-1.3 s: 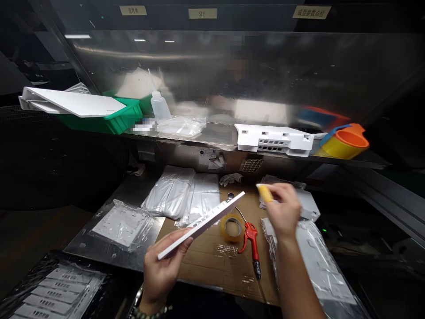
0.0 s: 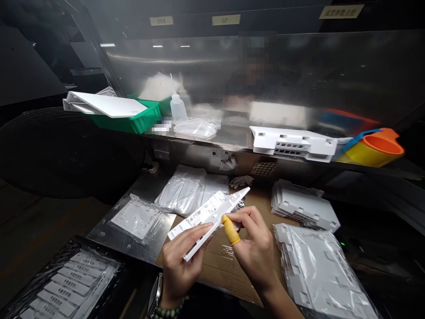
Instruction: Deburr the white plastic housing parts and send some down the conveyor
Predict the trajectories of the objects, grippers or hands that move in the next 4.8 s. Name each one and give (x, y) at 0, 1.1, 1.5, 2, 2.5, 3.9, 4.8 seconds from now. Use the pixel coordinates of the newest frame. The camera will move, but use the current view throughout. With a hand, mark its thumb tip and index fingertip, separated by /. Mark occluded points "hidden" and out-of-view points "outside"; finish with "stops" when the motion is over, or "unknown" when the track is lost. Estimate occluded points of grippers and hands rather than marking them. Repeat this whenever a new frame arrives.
white plastic housing: (208, 219) (212, 223) (216, 209) (210, 206) (208, 210) (191, 246) (194, 250)
small white wipe: (223, 217) (239, 214) (236, 220) (187, 251) (184, 259) (236, 197) (203, 217)
left hand: (204, 238)/(213, 229) (200, 235)/(204, 228) (161, 207)/(188, 197) (192, 199)/(199, 191) (190, 201)/(185, 190) (153, 242)/(159, 219) (196, 241)/(193, 216)
right hand: (226, 226)/(220, 225) (246, 221)/(238, 213) (240, 225)/(236, 217) (199, 255)/(191, 244) (193, 262)/(185, 254) (245, 200)/(239, 196) (212, 226)/(206, 220)

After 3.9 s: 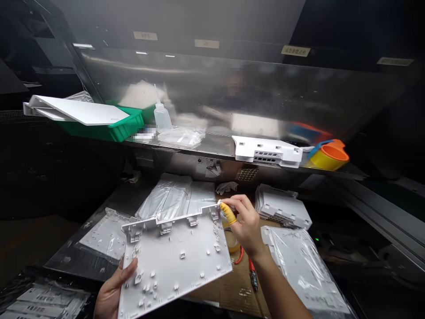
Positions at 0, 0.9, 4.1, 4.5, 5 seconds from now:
white plastic housing: (176, 260) (180, 263) (162, 303) (216, 264) (252, 261)
small white wipe: (220, 204) (192, 227) (230, 240) stops
red air blow gun: (248, 260) (248, 260) (248, 248) stops
clear plastic bag: (202, 197) (202, 197) (202, 197) (202, 197) (201, 208)
left hand: (134, 260)/(141, 234) (182, 253)/(178, 227) (139, 304)/(145, 283) (198, 231)/(200, 242) (201, 222)/(200, 218)
right hand: (229, 206)/(223, 203) (198, 235)/(192, 230) (249, 247)/(258, 240) (245, 265)/(234, 261) (287, 287)/(275, 275)

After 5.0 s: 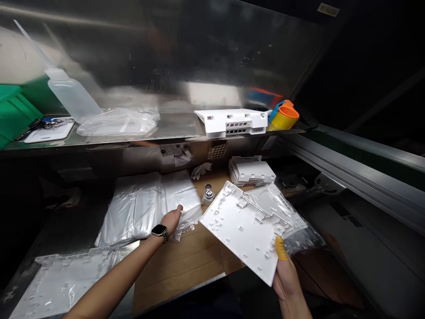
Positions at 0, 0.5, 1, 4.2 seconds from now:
white plastic housing: (244, 229) (204, 224) (199, 229) (275, 211)
clear plastic bag: (181, 202) (179, 203) (180, 202) (279, 215)
right hand: (277, 237)/(263, 230) (212, 234)/(211, 229) (203, 241)/(201, 239) outside

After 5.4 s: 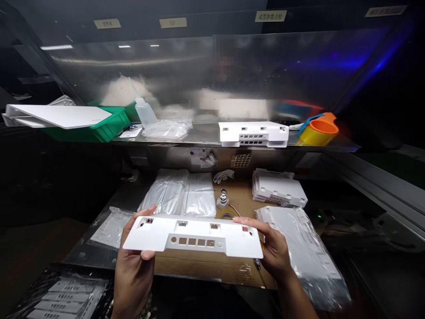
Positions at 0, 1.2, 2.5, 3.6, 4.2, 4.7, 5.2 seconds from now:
white plastic housing: (193, 236) (162, 239) (159, 230) (157, 231) hidden hidden (169, 225)
small white wipe: hidden (227, 225) (219, 192) (174, 228) (226, 212) (201, 236) (175, 260)
right hand: (246, 235)/(243, 222) (233, 217)/(229, 213) (220, 197)/(220, 195) (178, 232)/(173, 232) (225, 217)/(229, 215) unknown

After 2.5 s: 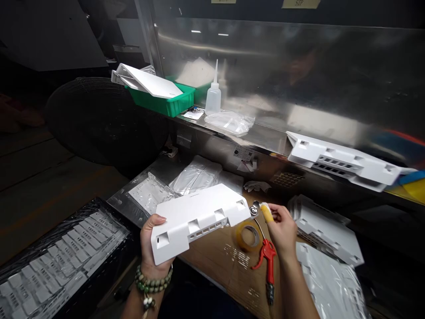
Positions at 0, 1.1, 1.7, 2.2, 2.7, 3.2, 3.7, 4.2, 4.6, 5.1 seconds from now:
white plastic housing: (199, 219) (204, 222) hidden hidden (215, 221) (219, 221) (220, 230) (223, 232) (229, 230) (229, 232)
small white wipe: (263, 206) (228, 231) (307, 247) (265, 258) (227, 268) (287, 224) (277, 225) (285, 226) (286, 226) (286, 236)
left hand: (168, 220)/(176, 201) (177, 231)/(179, 200) unknown
right hand: (263, 212)/(261, 209) (232, 237)/(229, 235) (302, 251)/(307, 252) unknown

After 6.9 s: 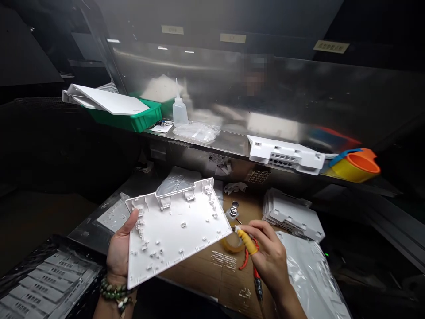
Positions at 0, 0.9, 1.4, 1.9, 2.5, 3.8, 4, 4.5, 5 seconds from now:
white plastic housing: (177, 230) (181, 258) (188, 264) (183, 264) (209, 263) (241, 248) (226, 235) (217, 227) (217, 226)
small white wipe: (237, 229) (229, 208) (197, 225) (225, 222) hidden hidden hidden hidden hidden
clear plastic bag: (206, 199) (206, 199) (206, 199) (206, 199) (206, 199) (204, 198) (202, 199) (198, 197) (195, 198)
left hand: (143, 212)/(163, 199) (151, 231)/(167, 221) (194, 235)/(198, 224) (183, 235)/(187, 222) (192, 229)/(193, 220) (205, 213)/(205, 210) (206, 211)/(205, 209) (206, 210)/(206, 208) (204, 197)/(210, 187)
right hand: (245, 235)/(237, 229) (237, 210)/(232, 209) (206, 230)/(201, 226) (227, 225)/(224, 225) (245, 249)/(234, 253) (256, 264)/(259, 261) (234, 252)/(235, 249) (220, 243)/(223, 236) (221, 243)/(225, 238)

